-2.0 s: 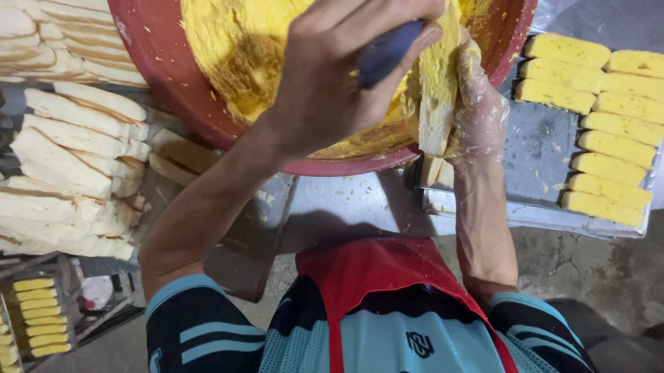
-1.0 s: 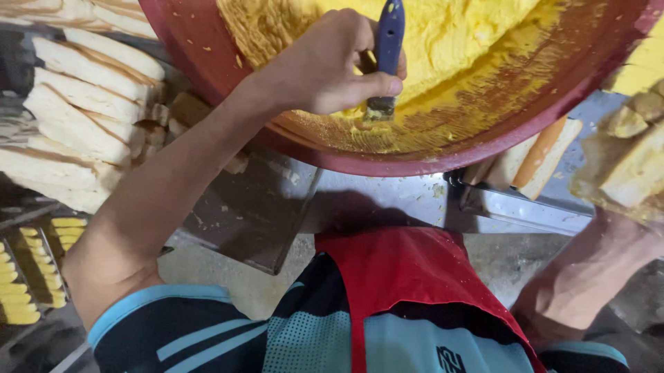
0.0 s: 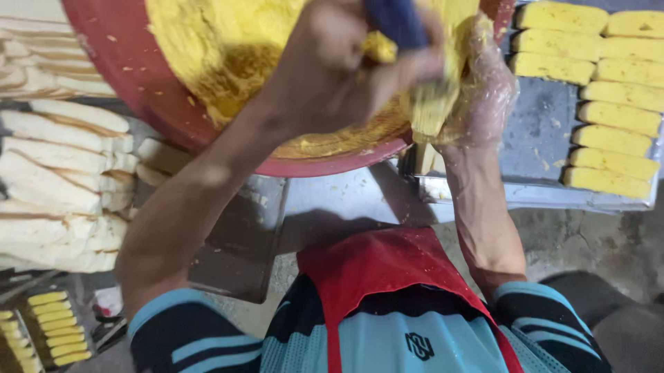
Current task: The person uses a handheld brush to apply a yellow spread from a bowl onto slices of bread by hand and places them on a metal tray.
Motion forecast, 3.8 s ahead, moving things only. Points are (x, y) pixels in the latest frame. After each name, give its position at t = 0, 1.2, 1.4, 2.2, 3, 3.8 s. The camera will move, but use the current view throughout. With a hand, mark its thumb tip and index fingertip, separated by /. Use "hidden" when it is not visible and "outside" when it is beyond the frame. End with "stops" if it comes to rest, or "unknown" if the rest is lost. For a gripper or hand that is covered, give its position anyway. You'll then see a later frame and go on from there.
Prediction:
blue-handled brush: (410, 41) (344, 59) (336, 61) (307, 82) (328, 88) outside
bread slice: (444, 67) (437, 75) (515, 74) (512, 96) (525, 78) (447, 63)
right hand: (497, 31)/(471, 30) (478, 49)/(448, 38) (528, 53)/(493, 42) (553, 54)/(511, 53) (554, 54)/(512, 57) (489, 32)/(450, 26)

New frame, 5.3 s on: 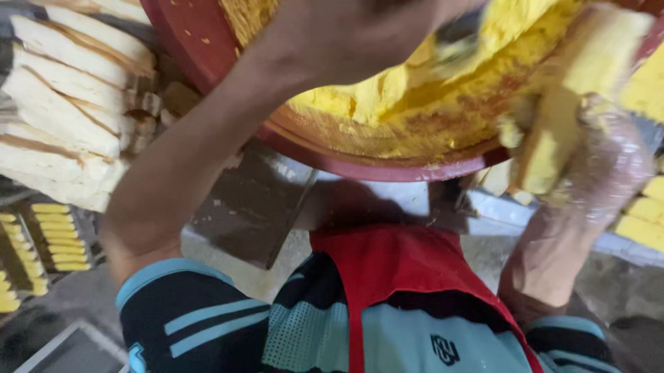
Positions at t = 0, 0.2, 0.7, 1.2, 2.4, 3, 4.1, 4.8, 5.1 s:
blue-handled brush: (456, 29) (385, 78) outside hidden (461, 76) (414, 89) (304, 86) (366, 47) (386, 67)
bread slice: (576, 98) (583, 121) (550, 99) (591, 93) (589, 108) (563, 95) (604, 96) stops
bread slice: (537, 145) (537, 145) (537, 145) (537, 145) (537, 145) (537, 145) hidden (530, 124) (585, 167)
left hand: (419, 11)/(408, 15) (392, 96)/(382, 86) (514, 18)/(517, 3) unknown
right hand: (657, 96)/(614, 69) (660, 114)/(629, 77) (587, 109)/(566, 47) (614, 97)/(605, 44) (559, 118)/(575, 80) (561, 117)/(604, 75) (466, 120)/(506, 88) (515, 148)/(526, 138) (581, 167)/(589, 145)

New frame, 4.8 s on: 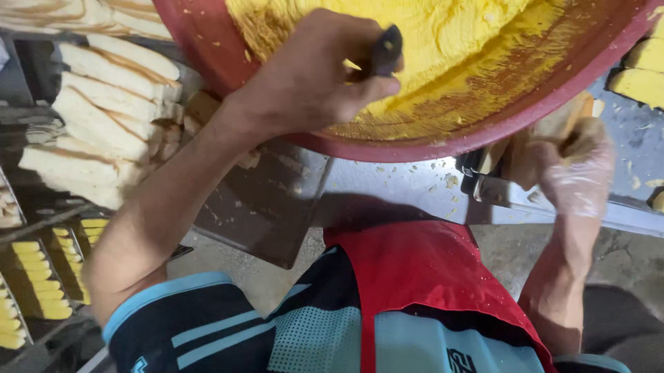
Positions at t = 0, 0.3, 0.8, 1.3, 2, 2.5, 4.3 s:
blue-handled brush: (384, 54) (404, 72) (470, 11) (548, 17) (639, 23) (423, 45) (467, 35)
bread slice: (560, 124) (623, 169) (616, 125) outside (614, 102) (646, 126) outside
left hand: (392, 80)/(387, 66) (408, 92)/(404, 76) (514, 70)/(515, 35) outside (593, 64)/(595, 58) (410, 71)/(384, 58) (427, 21)/(415, 28)
right hand: (543, 149)/(555, 139) (619, 169)/(627, 146) outside/(614, 69) (653, 67)/(608, 32) (645, 52)/(599, 31) outside/(649, 70) outside/(663, 114)

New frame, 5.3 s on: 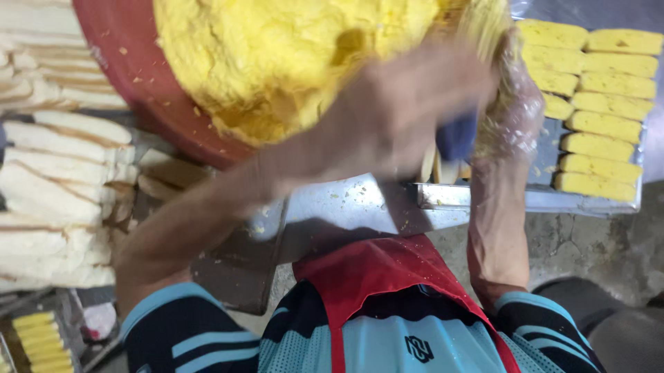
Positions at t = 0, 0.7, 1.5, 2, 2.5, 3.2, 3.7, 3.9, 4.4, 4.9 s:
blue-handled brush: (458, 126) (444, 168) (431, 208) (452, 188) (351, 58) (395, 40) (459, 166) (478, 204) (382, 142) (346, 154)
bread slice: (483, 36) (485, 93) (493, 83) (489, 75) (526, 125) (476, 116) (528, 122) (549, 98) (554, 129) (474, 113)
right hand: (515, 47)/(486, 38) (518, 69)/(481, 58) (541, 51)/(499, 45) (543, 67)/(497, 54) (567, 128)/(560, 125) (510, 117)/(492, 81) (530, 124)/(519, 74) (546, 99)/(547, 69) (561, 118)/(555, 97) (460, 127)/(481, 82)

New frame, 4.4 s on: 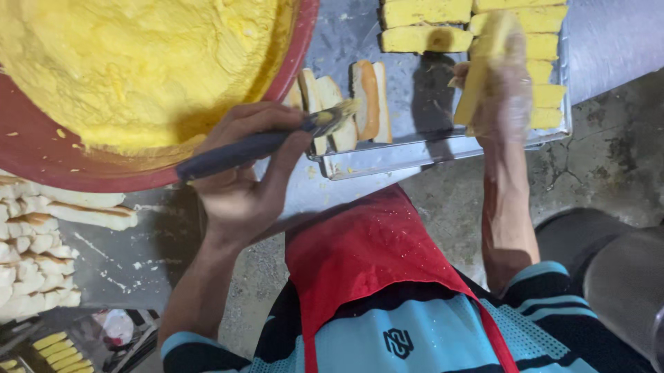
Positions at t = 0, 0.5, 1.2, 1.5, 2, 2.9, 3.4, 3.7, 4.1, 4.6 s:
blue-handled brush: (270, 143) (250, 160) (172, 179) (136, 188) (186, 89) (198, 79) (356, 165) (362, 158) outside (272, 44)
bread slice: (482, 70) (392, 73) (425, 63) stops
bread slice with orange crust: (365, 100) (365, 100) (341, 98) (358, 82) (455, 106) (395, 70) (334, 51) (333, 29) (336, 64) (359, 80)
left hand: (309, 142)/(298, 121) (271, 148)/(262, 140) (205, 161)/(195, 157) (160, 164)/(152, 153) (205, 101)/(194, 95) (170, 59)/(180, 53) (365, 139)/(373, 122) (357, 110)/(380, 90) (344, 29)/(351, 10) (233, 44)/(227, 45)
right hand: (500, 52)/(494, 27) (406, 85)/(407, 32) (345, 120)/(367, 71) (380, 109)/(383, 92) (504, 94)/(494, 64) (478, 54)/(458, 33) (426, 35)/(410, 19) (426, 26)/(398, 6) (423, 32)/(391, 19) (461, 45)/(421, 36)

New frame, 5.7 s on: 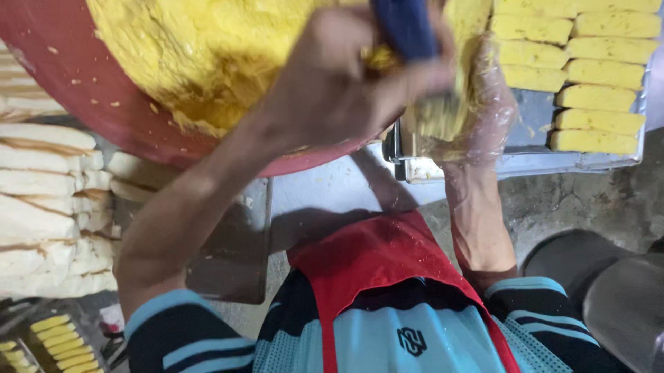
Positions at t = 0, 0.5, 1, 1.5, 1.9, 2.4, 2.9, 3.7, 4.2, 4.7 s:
blue-handled brush: (417, 47) (354, 58) (305, 67) (280, 97) (366, 14) (439, 22) (485, 102) (431, 178) (407, 12) (274, 80)
bread slice with orange crust: (462, 62) (442, 82) (514, 91) (517, 84) (456, 83) (459, 73) (458, 5) (466, 46) (491, 99) (540, 121)
right hand: (502, 53)/(465, 42) (479, 65)/(443, 54) (549, 92)/(520, 71) (562, 86)/(528, 62) (499, 63)/(470, 28) (510, 37)/(470, 13) (525, 28)/(468, 13) (510, 45)/(471, 25) (540, 97)/(491, 65) (528, 132)/(544, 107)

